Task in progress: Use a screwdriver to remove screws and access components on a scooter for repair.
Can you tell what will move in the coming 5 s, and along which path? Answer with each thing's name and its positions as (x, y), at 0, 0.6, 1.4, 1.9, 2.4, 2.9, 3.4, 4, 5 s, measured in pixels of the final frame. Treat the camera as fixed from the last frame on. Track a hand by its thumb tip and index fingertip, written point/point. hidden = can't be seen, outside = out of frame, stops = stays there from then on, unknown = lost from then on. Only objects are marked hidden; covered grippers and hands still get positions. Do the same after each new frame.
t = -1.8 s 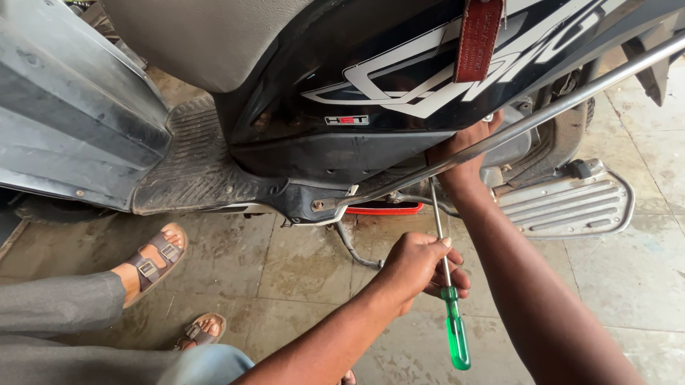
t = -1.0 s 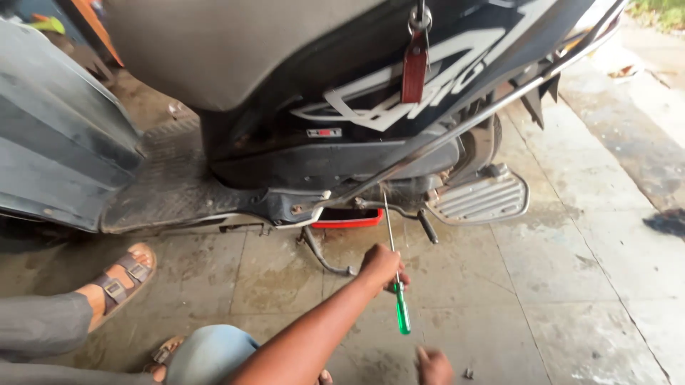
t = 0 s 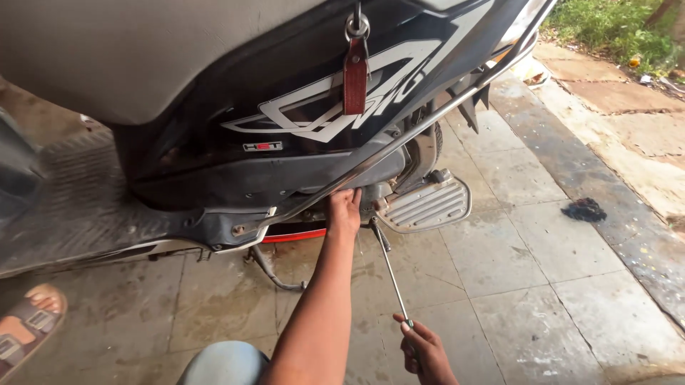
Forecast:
green-handled screwdriver: (398, 296) (387, 252) (382, 248) (379, 248) (377, 247) (378, 245) (378, 247) (379, 246) (384, 241)
left hand: (349, 192)/(343, 181) (359, 179)/(358, 177) (356, 180)/(354, 177) (356, 181)/(352, 176) (356, 180)/(352, 176) (356, 179)/(352, 176) (358, 179)/(357, 180) (358, 181)/(359, 181) (356, 180)/(354, 179)
right hand: (403, 328)/(393, 319) (390, 270)/(383, 267) (385, 266)/(377, 263) (383, 266)/(372, 264) (381, 266)/(372, 264) (387, 260)/(369, 262) (380, 264)/(372, 264) (384, 262)/(373, 262) (389, 257)/(372, 260)

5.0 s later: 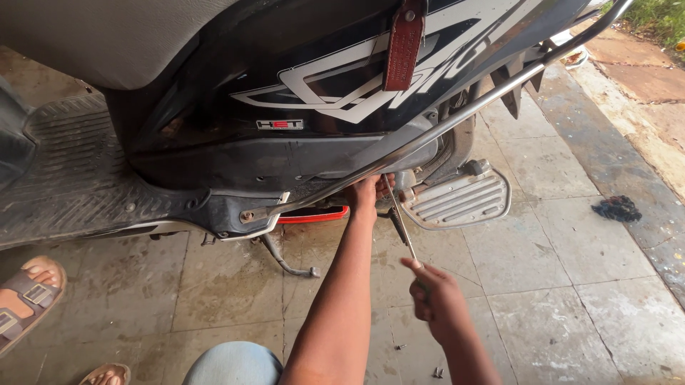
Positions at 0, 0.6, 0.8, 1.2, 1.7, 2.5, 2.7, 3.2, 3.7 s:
left hand: (380, 169)/(377, 167) (382, 178)/(386, 174) (394, 207)/(399, 210) (424, 251)/(413, 270) (415, 257)/(427, 269) (416, 240)/(420, 246) (410, 237)/(415, 243) (407, 237)/(412, 244) (405, 241)/(409, 247)
right hand: (414, 263)/(394, 263) (415, 259)/(400, 255) (414, 265)/(402, 263) (415, 264)/(403, 271) (414, 268)/(417, 270) (412, 264)/(400, 267) (414, 266)/(411, 262) (406, 264)/(404, 286) (414, 264)/(405, 273)

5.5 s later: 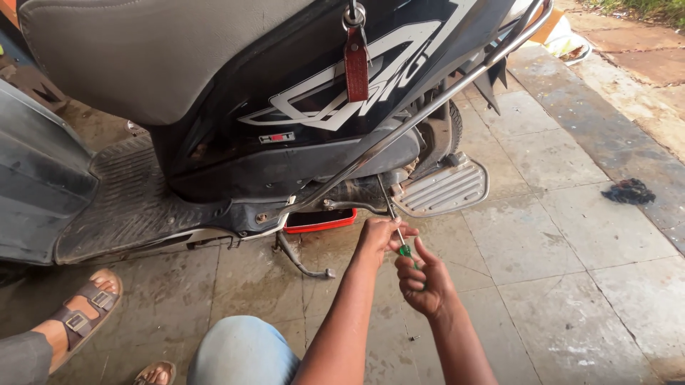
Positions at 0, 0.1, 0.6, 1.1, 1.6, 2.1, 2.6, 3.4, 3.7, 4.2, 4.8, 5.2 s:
left hand: (399, 219)/(405, 225) (399, 219)/(407, 225) (401, 223)/(409, 229) (400, 224)/(408, 230) (402, 224)/(408, 232) (398, 228)/(404, 230) (398, 223)/(406, 230) (401, 228)/(408, 233) (406, 233)/(412, 238) stops
right hand: (415, 239)/(394, 245) (408, 242)/(388, 253) (404, 248)/(408, 252) (403, 247)/(391, 258) (400, 241)/(392, 255) (399, 251)/(399, 266) (394, 262)/(395, 261) (423, 256)/(400, 257) (412, 257)/(398, 255) (403, 263)/(398, 259) (435, 264)/(408, 266) (436, 263)/(417, 259)

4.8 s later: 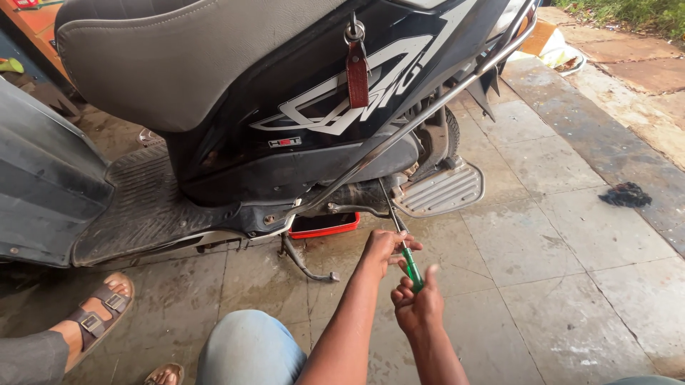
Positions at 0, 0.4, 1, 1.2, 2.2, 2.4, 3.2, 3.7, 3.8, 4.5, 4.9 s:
green-handled screwdriver: (400, 237) (402, 236) (403, 235) (403, 236) (404, 236) (405, 238) (403, 247) (398, 263) (393, 280) (337, 373) (354, 342)
small metal screw: hidden hidden hidden hidden hidden hidden hidden hidden hidden (408, 342) (432, 354)
left hand: (405, 231)/(411, 238) (406, 232)/(411, 237) (406, 231)/(412, 237) (405, 229)/(411, 235) (408, 230)/(413, 237) (405, 231)/(413, 235) (373, 182)/(378, 185) (381, 188)/(383, 189) (384, 200)/(386, 203) (410, 345)/(406, 343) (420, 298)/(416, 299)
right hand: (434, 265)/(408, 268) (435, 263)/(417, 260) (417, 263)/(416, 255) (437, 266)/(417, 269) (420, 265)/(423, 257) (437, 269)/(419, 270) (416, 267)/(413, 262) (417, 290)/(414, 281) (402, 316)/(392, 304) outside (360, 375)/(367, 373)

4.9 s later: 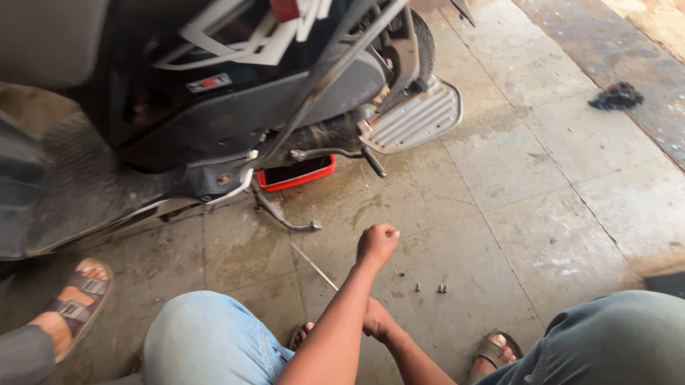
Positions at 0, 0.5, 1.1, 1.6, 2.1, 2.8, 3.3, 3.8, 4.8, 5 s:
green-handled screwdriver: (333, 286) (337, 282) (362, 249) (356, 248) (354, 237) (340, 200) (347, 196) (320, 189) stops
left hand: (397, 235)/(393, 235) (317, 189)/(319, 191) (328, 122)/(328, 106) (319, 111)/(329, 103) (287, 125)/(293, 121) (287, 122)/(292, 130) (282, 125)/(270, 129) (286, 125)/(280, 134) (282, 122)/(289, 135) (281, 122)/(281, 129)
right hand: (342, 316)/(350, 312) (339, 289)/(345, 310) (364, 261)/(362, 278) (358, 258)/(358, 276) (355, 250)/(352, 267) (342, 216)/(339, 233) (351, 209)/(350, 227) (324, 202)/(323, 198) (323, 199)/(318, 196) (321, 200)/(316, 196)

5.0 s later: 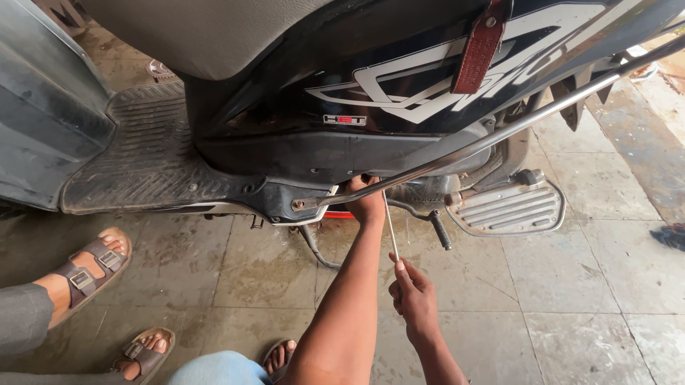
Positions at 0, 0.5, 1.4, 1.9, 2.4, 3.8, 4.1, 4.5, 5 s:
left hand: (376, 169)/(371, 175) (379, 168)/(377, 175) (379, 170)/(379, 177) (380, 175)/(383, 184) (381, 174)/(386, 180) (384, 173)/(390, 179) (381, 176)/(389, 179) (391, 185)/(396, 182) (392, 196)/(395, 199)

